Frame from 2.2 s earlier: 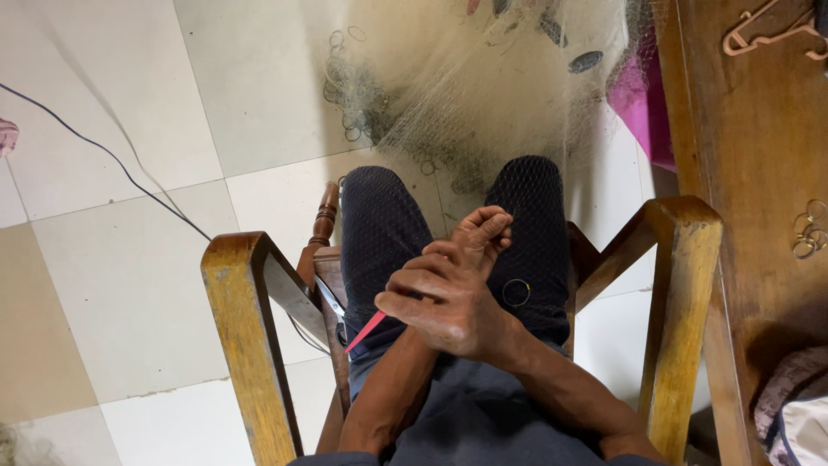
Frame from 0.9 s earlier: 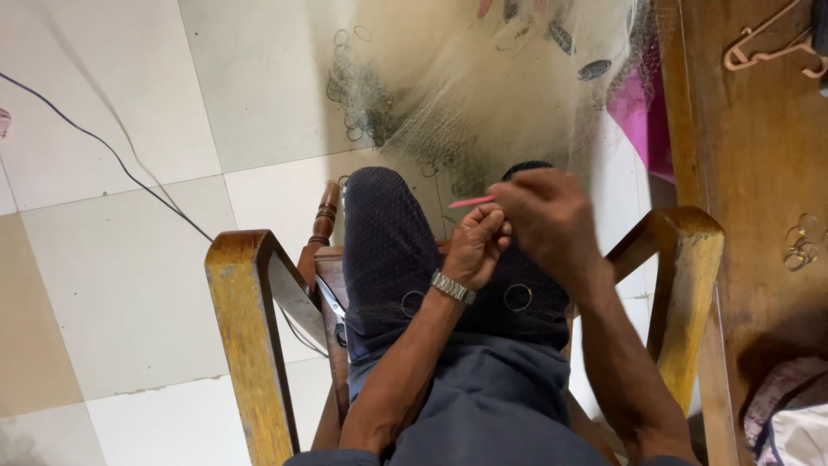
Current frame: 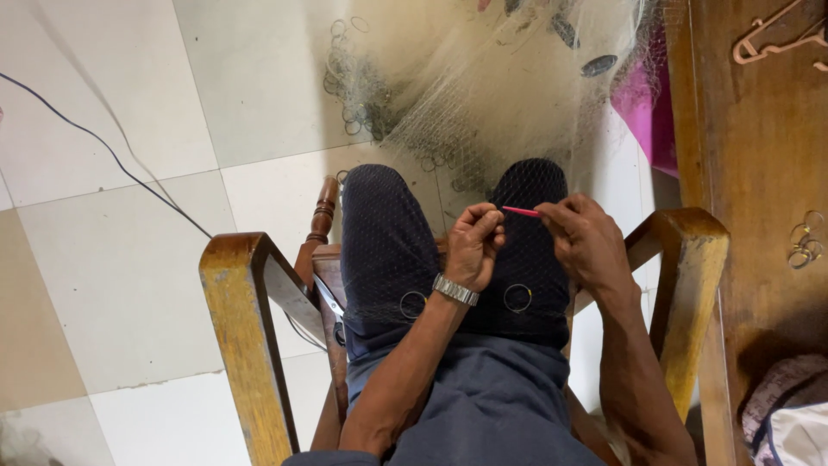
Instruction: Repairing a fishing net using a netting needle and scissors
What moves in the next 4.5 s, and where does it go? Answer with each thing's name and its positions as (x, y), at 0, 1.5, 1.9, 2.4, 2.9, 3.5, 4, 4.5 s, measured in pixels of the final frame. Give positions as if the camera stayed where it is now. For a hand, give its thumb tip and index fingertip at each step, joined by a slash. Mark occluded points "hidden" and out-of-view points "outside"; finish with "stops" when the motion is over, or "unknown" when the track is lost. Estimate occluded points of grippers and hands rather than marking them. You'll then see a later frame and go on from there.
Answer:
pink netting needle: (533, 214) (474, 200) (461, 214) (543, 188) (514, 237) (502, 315) (511, 373) (460, 435)
left hand: (498, 213)/(493, 209) (502, 212)/(491, 201) (505, 215)/(488, 207) (508, 212)/(484, 210) (508, 211)/(487, 209) (510, 226)/(488, 224) stops
right hand: (542, 216)/(538, 209) (476, 218)/(477, 200) (464, 224)/(466, 212) (550, 187)/(533, 190) (518, 227)/(500, 225) (508, 317)/(491, 327) (517, 384)/(498, 377) (467, 417)/(454, 420)

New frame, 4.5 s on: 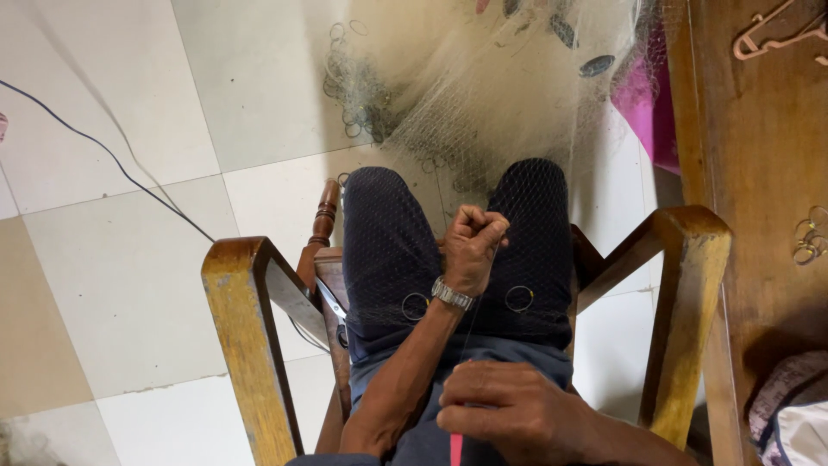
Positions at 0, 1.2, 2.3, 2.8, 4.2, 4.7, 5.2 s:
pink netting needle: (457, 438) (514, 208) (512, 220) (486, 202) (521, 226) (537, 227) (472, 274)
right hand: (464, 420)/(451, 423) (524, 213)/(513, 201) (523, 224)/(517, 212) (484, 199)/(483, 194) (531, 224)/(523, 224) (543, 230)/(534, 229) (474, 276)/(468, 272)

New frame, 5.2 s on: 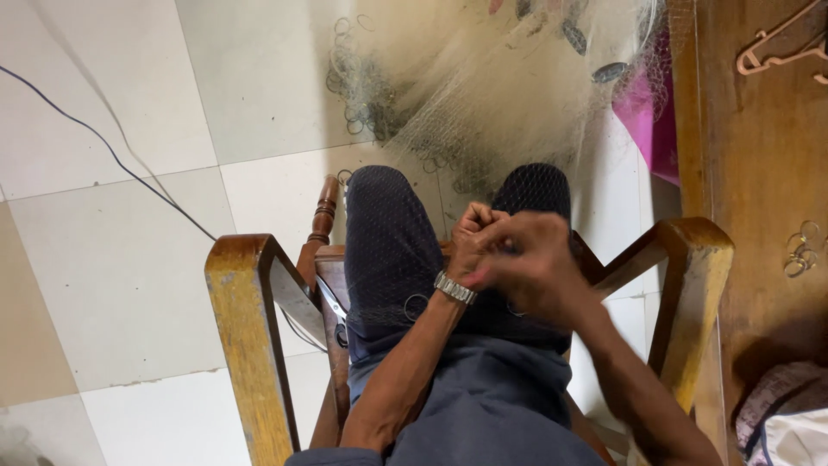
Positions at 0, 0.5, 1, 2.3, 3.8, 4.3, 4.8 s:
pink netting needle: (481, 276) (442, 434) (449, 401) (406, 365) (435, 390) (414, 366) (437, 351)
left hand: (509, 222)/(489, 222) (514, 234)/(489, 236) (501, 227)/(495, 222) (516, 231)/(504, 212) (512, 242)/(508, 238) (504, 229)/(497, 227) (503, 224)/(496, 223)
right hand: (483, 278)/(477, 274) (442, 438)/(426, 435) (451, 407)/(431, 402) (411, 373)/(389, 361) (441, 393)/(416, 384) (420, 367)/(399, 354) (443, 356)/(424, 342)

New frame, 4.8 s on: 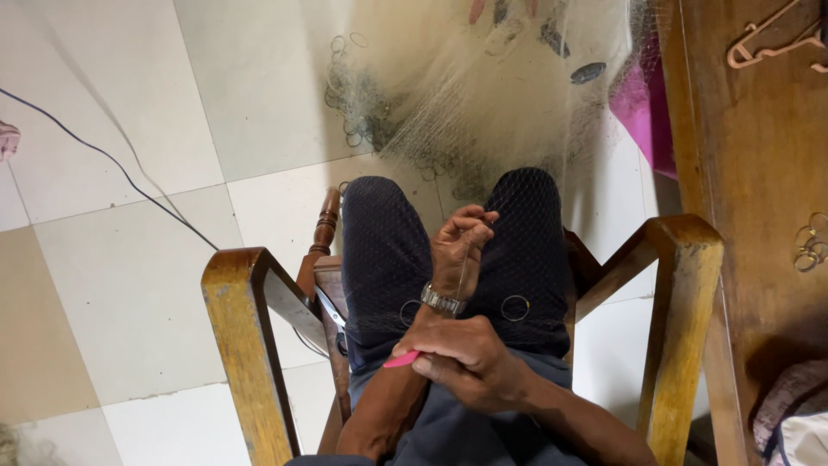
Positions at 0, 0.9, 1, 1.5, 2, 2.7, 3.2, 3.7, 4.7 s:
pink netting needle: (409, 357) (442, 345) (453, 339) (613, 292) (551, 212) (492, 233) (394, 337) (362, 367) (347, 351)
translucent fishing net: (477, 116) (481, 117) (481, 116) (469, 121) (452, 123) (451, 121) (460, 123) stops
left hand: (488, 230)/(480, 229) (470, 224)/(466, 226) (469, 225)/(466, 226) (516, 264)/(508, 260) (518, 258)/(510, 258) (525, 261)/(520, 260) (496, 242)/(488, 243) (486, 241)/(478, 235) (493, 239)/(486, 231)
right hand: (414, 362)/(397, 349) (444, 348)/(430, 342) (454, 344)/(439, 338) (602, 303)/(589, 294) (550, 222)/(547, 221) (487, 242)/(495, 233) (420, 288)/(417, 283) (355, 369)/(346, 374) (331, 364)/(333, 361)

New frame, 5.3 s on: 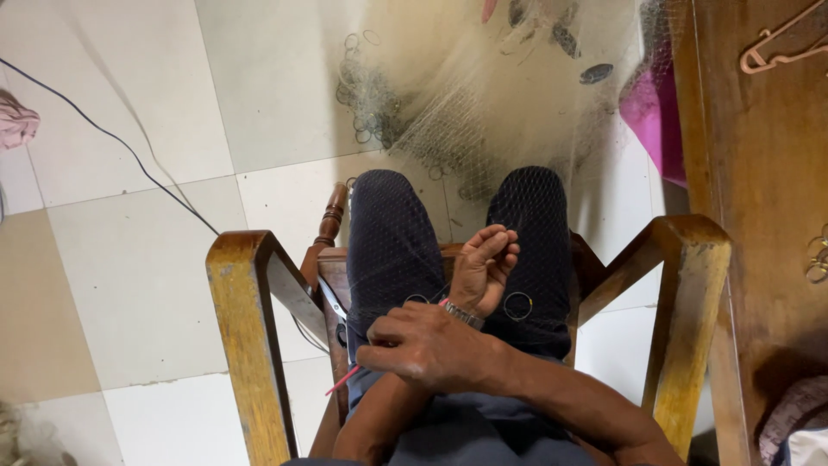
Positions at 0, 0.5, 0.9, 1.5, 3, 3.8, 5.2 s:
pink netting needle: (383, 349) (356, 337) (356, 331) (359, 327) (366, 399) (533, 225) (458, 191)
left hand: (504, 237)/(501, 230) (500, 238)/(494, 231) (497, 236)/(493, 231) (499, 230)/(495, 228) (488, 222)/(484, 223) (502, 227)/(501, 227) (488, 223)/(494, 223)
right hand: (368, 356)/(367, 358) (339, 344)/(346, 350) (343, 336)/(342, 342) (344, 339)/(342, 340) outside (557, 224)/(536, 219) (467, 195)/(469, 198)

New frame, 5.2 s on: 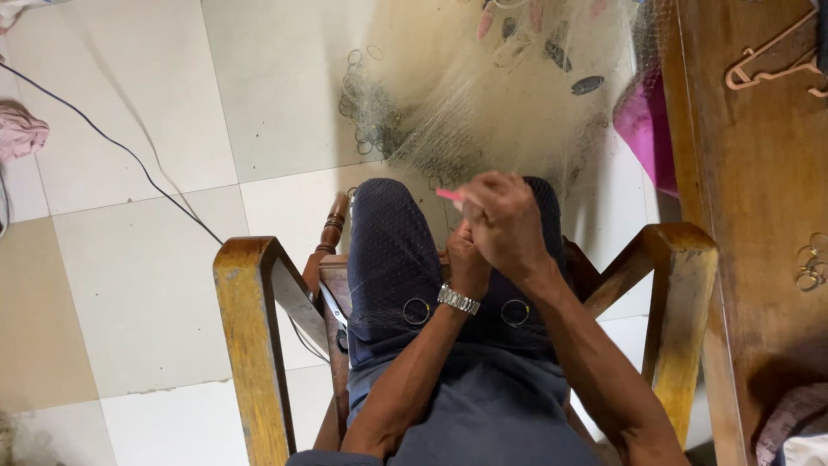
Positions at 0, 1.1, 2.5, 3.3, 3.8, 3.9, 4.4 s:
pink netting needle: (455, 197) (473, 457) outside (500, 425) (440, 419) (418, 433) (523, 183)
translucent fishing net: (485, 122) (495, 133) (490, 144) (507, 134) (505, 136) (502, 136) (489, 136)
left hand: (485, 229)/(490, 230) (504, 253)/(502, 253) (505, 243)/(506, 244) (495, 215)/(493, 220) (494, 239)/(490, 225) (500, 241)/(492, 225) (482, 227)/(490, 229)
right hand: (463, 200)/(465, 203) (487, 463)/outside outside (513, 429)/(490, 433) (448, 427)/(431, 423) (427, 439)/(408, 434) (533, 188)/(525, 187)

